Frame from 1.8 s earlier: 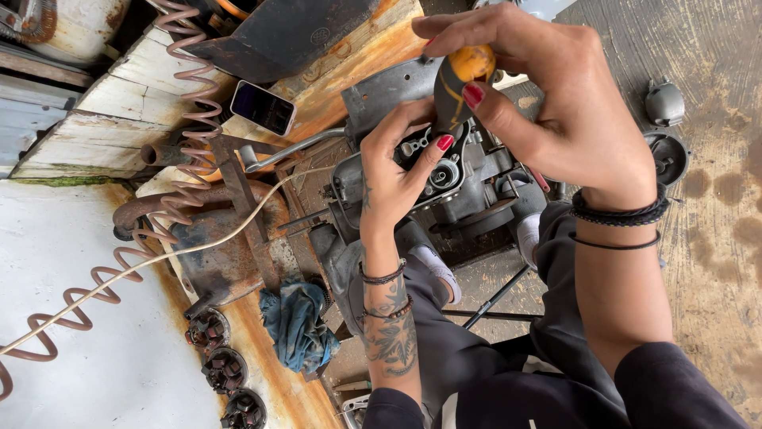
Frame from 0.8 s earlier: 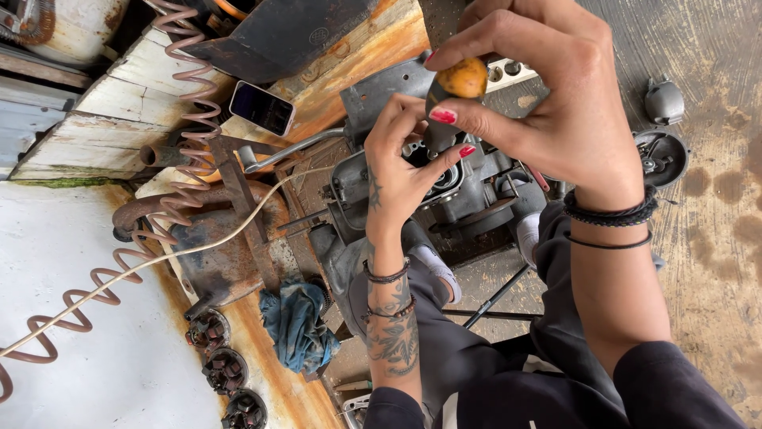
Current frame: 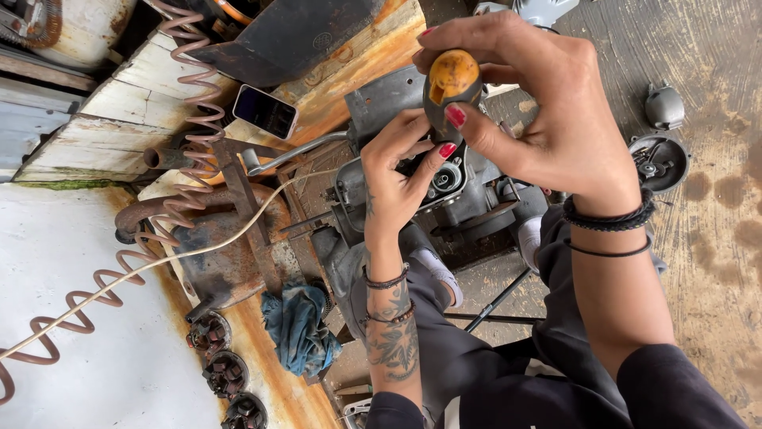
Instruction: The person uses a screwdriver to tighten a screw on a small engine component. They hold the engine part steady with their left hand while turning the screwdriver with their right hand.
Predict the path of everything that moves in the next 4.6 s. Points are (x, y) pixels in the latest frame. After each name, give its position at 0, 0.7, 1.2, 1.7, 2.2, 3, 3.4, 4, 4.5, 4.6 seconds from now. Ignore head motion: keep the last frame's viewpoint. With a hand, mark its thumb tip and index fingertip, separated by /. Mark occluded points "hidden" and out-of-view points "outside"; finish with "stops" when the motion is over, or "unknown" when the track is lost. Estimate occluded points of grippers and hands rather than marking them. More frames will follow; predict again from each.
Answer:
orange and gray screwdriver: (451, 95) (458, 95) (459, 97) (469, 94) (463, 93) (471, 88) (473, 101) (458, 107) stops
left hand: (449, 141)/(447, 115) (467, 145)/(441, 117) (463, 143)/(441, 117) (457, 139)/(457, 110) (443, 136)/(452, 120) (447, 138)/(454, 111) (473, 146)/(447, 122) stops
right hand: (450, 102)/(429, 47) (432, 109)/(446, 44) (443, 106)/(441, 50) (500, 112)/(441, 57) (457, 90)/(442, 51) (507, 109)/(449, 37) (434, 99)/(450, 53) (445, 107)/(452, 53) (447, 101)/(445, 60) (435, 110)/(444, 66)

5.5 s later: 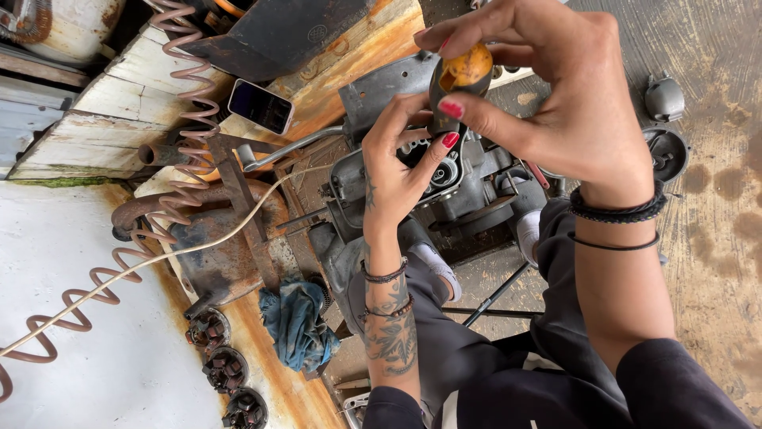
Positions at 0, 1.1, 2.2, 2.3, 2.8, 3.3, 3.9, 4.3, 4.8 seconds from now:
orange and gray screwdriver: (457, 89) (440, 83) (455, 96) (456, 94) (461, 91) (452, 80) (472, 91) (332, 97) (311, 109)
left hand: (451, 130)/(442, 102) (456, 131)/(434, 112) (460, 135)/(441, 118) (462, 135)/(443, 111) (462, 135)/(443, 119) (456, 131)/(440, 103) (443, 137)/(435, 105) (382, 116)/(364, 97) (364, 114)/(352, 99)
right hand: (437, 92)/(450, 54) (456, 77)/(446, 30) (423, 88)/(448, 69) (448, 90)/(443, 56) (435, 92)/(441, 58) (471, 61)/(445, 33) (435, 79)/(440, 22) (448, 64)/(471, 87) (430, 154)/(453, 149)

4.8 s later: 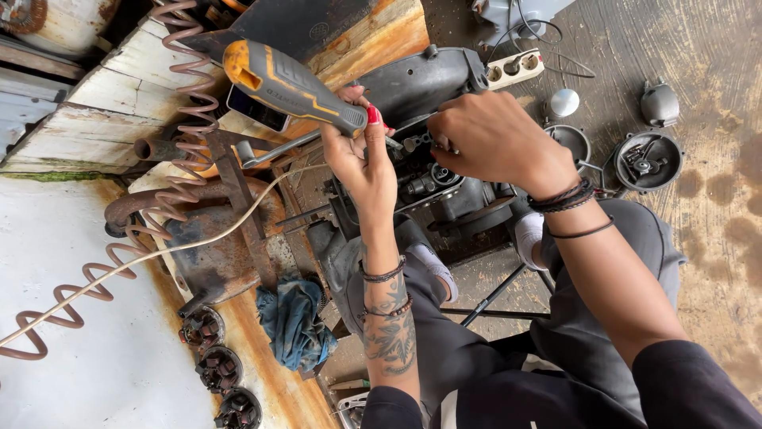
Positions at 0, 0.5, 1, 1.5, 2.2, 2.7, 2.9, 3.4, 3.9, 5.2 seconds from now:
orange and gray screwdriver: (319, 102) (377, 90) (371, 90) (441, 106) (559, 59) (405, 181) (353, 200) (323, 191) (322, 184) (322, 184)
small brass carburetor jet: hidden (466, 110) (455, 120) (502, 175) (391, 115) (303, 132) (280, 144) (218, 197) (459, 188) (467, 258)
red-handled tool: (514, 169) (514, 169) (514, 169) (514, 169) (514, 169) (514, 169) (514, 169) (514, 169) (514, 169) (538, 44)
left hand: (370, 110)/(358, 94) (442, 134)/(419, 133) (445, 133)/(419, 128) (489, 178)/(479, 139) (398, 124)/(399, 106) (294, 134)/(280, 102) (270, 146)/(255, 118) (217, 196)/(185, 188) (462, 195)/(462, 163) (459, 270)/(467, 228)
right hand: (434, 153)/(456, 147) (480, 92)/(488, 95) (463, 108)/(462, 112) (451, 113)/(458, 98) (557, 23)/(529, 49) (386, 187)/(384, 169) (354, 211)/(376, 179) (350, 199)/(346, 166) (527, 122)/(540, 110) (577, 71)/(562, 47)

